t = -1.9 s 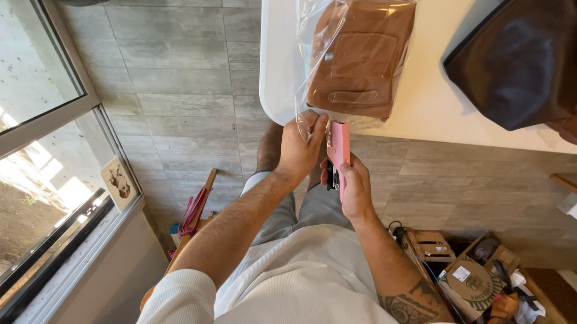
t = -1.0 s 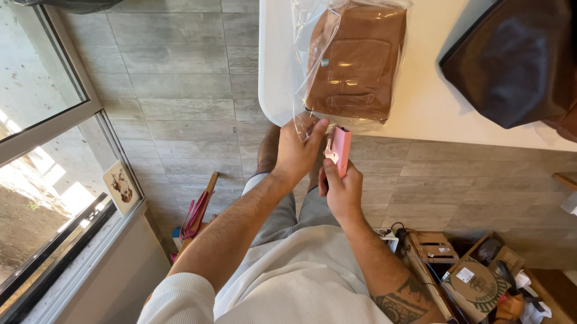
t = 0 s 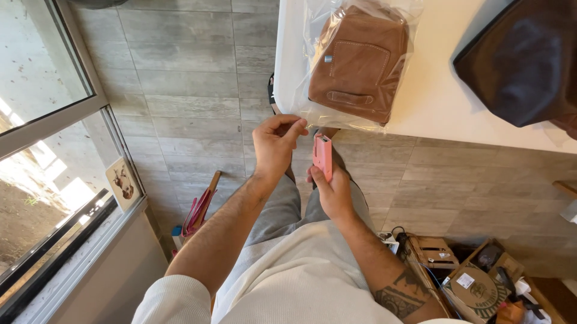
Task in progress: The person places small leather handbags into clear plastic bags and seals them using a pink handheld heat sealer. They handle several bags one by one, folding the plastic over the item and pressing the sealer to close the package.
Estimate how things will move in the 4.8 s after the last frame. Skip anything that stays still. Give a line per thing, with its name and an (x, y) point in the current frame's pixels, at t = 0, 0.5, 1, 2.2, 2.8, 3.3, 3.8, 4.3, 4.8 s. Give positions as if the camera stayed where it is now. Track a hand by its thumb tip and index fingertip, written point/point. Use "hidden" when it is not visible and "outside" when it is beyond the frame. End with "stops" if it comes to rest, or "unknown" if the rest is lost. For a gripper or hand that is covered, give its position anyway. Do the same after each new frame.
pink handheld sealer: (323, 157) (314, 154) (309, 148) (470, 205) outside outside outside outside (574, 136)
brown leather pouch in clear wrapping: (359, 66) (361, 67) (362, 67) (366, 14) outside outside stops
brown leather pouch with black logo: hidden hidden hidden outside outside outside outside outside (365, 40)
plain tan leather pouch: hidden hidden hidden outside outside outside outside outside (485, 106)
left hand: (304, 120)/(302, 121) (299, 119)/(284, 120) (297, 120)/(283, 122) (443, 87)/(444, 66) outside unknown
right hand: (316, 165)/(313, 172) (304, 160)/(302, 170) (298, 149)/(298, 164) (474, 216)/(459, 221) outside outside outside outside (534, 153)/(547, 140)

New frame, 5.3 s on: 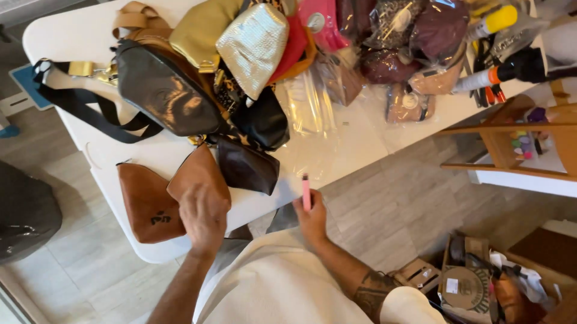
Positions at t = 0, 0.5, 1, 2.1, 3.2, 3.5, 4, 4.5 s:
pink handheld sealer: (307, 193) (360, 145) (363, 139) stops
clear plastic bag: (302, 153) (307, 149) (323, 143) (204, 269) (98, 212) (53, 209) (55, 209) (70, 208)
left hand: (223, 201)/(209, 186) (340, 172)/(332, 159) (349, 154)/(347, 157) (163, 285)/(162, 283) (51, 266)/(26, 247) outside (76, 247)/(62, 228) (32, 214)/(38, 208)
right hand: (295, 201)/(305, 195) (362, 150)/(377, 136) (366, 142)/(373, 132) (221, 268)/(221, 261) (51, 172)/(8, 181) (43, 186)/(27, 183) (57, 190)/(54, 188) (60, 262)/(55, 242)

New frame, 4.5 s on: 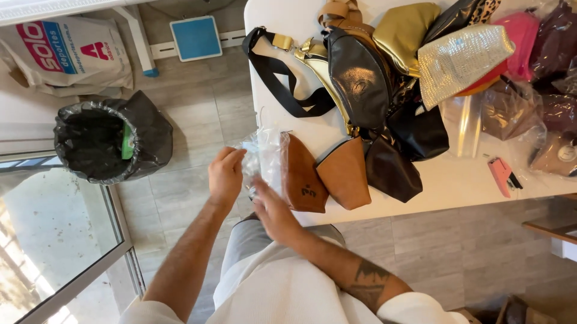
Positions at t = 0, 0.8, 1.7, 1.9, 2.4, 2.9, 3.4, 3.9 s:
brown leather pouch with black logo: (302, 177) (293, 183) (357, 192) (367, 182) (366, 174) (376, 158) (347, 164) (323, 219)
clear plastic bag: (266, 160) (246, 157) (306, 144) (314, 144) (303, 144) (319, 112) (297, 123) (291, 151)
left hand: (239, 156)/(245, 153) (232, 160)/(233, 149) (320, 171)/(323, 165) (328, 177)/(333, 169) (348, 172)/(345, 160) (354, 151)/(307, 134) (322, 154)/(266, 149) (296, 194)/(293, 162)
right hand: (255, 203)/(253, 185) (282, 166)/(296, 151) (390, 180)/(397, 164) (400, 177)/(411, 163) (393, 186)/(395, 180) (402, 169)/(401, 165) (376, 175)/(373, 168) (341, 261)/(333, 251)

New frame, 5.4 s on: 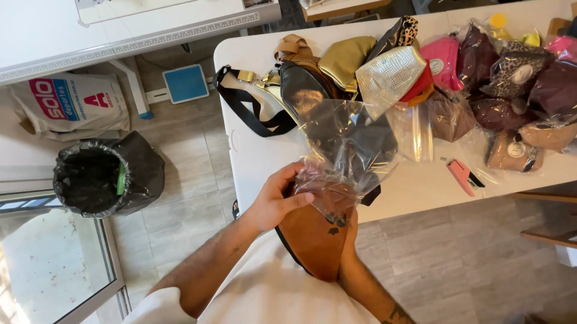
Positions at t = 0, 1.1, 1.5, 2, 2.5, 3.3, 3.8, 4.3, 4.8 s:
brown leather pouch with black logo: (317, 229) (309, 231) (319, 232) (307, 231) (298, 231) (295, 238) (289, 240) (289, 204) (271, 166)
clear plastic bag: (344, 153) (323, 169) (317, 162) (312, 164) (310, 173) (289, 202) (290, 226) (286, 200) (271, 163)
left hand: (312, 196)/(314, 173) (288, 210)/(287, 196) (298, 201)/(298, 206) (296, 221)/(295, 224) (257, 215)/(267, 191) (268, 209)/(263, 211) (250, 218)/(249, 222) (233, 188)/(239, 192) (272, 190)/(279, 175)
right hand: (348, 194)/(342, 180) (342, 211)/(342, 207) (333, 211)/(334, 211) (320, 204)/(329, 205) (330, 228)/(331, 239) (315, 241)/(315, 226) (319, 245)/(319, 237) (331, 211)/(336, 204) (287, 169)/(288, 166)

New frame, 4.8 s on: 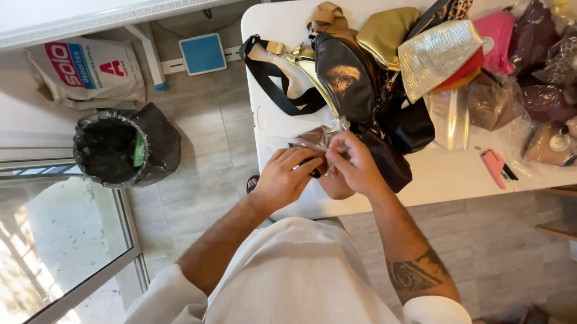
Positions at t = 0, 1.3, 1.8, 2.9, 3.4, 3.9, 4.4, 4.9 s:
brown leather pouch with black logo: (313, 148) (297, 143) (295, 145) (290, 144) (287, 153) (293, 159) (287, 172) (293, 173)
clear plastic bag: (313, 146) (297, 145) (293, 148) (289, 152) (285, 156) (291, 163) (285, 177) (291, 175)
left hand: (313, 174)/(322, 159) (316, 168)/(315, 173) (295, 184)/(300, 170) (283, 170)/(278, 174) (282, 183)/(275, 170) (276, 182)/(273, 185) (265, 200)/(260, 201) (271, 196)/(261, 190)
right hand: (328, 152)/(329, 150) (332, 173)/(332, 171) (313, 172)/(317, 171) (287, 184)/(300, 168) (290, 181)/(291, 179) (292, 190)/(294, 189) (280, 211)/(281, 210) (273, 208)/(282, 207)

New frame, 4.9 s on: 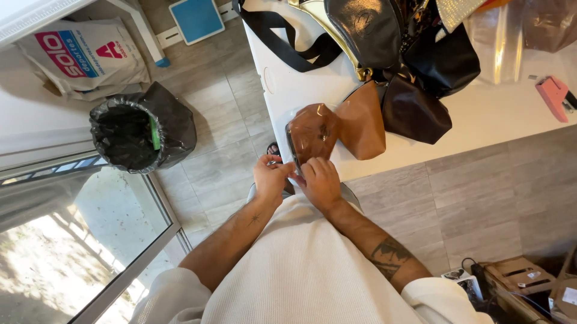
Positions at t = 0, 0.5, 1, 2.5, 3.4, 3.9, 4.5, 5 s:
pink handheld sealer: (554, 97) (554, 97) (554, 97) (554, 97) (554, 93) outside outside outside
brown leather pouch with black logo: (312, 135) (306, 132) (394, 136) (550, 128) outside outside outside outside
clear plastic bag: (310, 138) (305, 132) (394, 132) (556, 117) outside outside outside outside
left hand: (291, 163)/(280, 158) (289, 148)/(292, 136) (377, 134)/(386, 133) (561, 108)/(546, 100) outside outside outside outside
right hand: (295, 175)/(304, 173) (322, 175)/(330, 169) (418, 139)/(425, 101) outside (557, 104)/(568, 90) outside outside outside

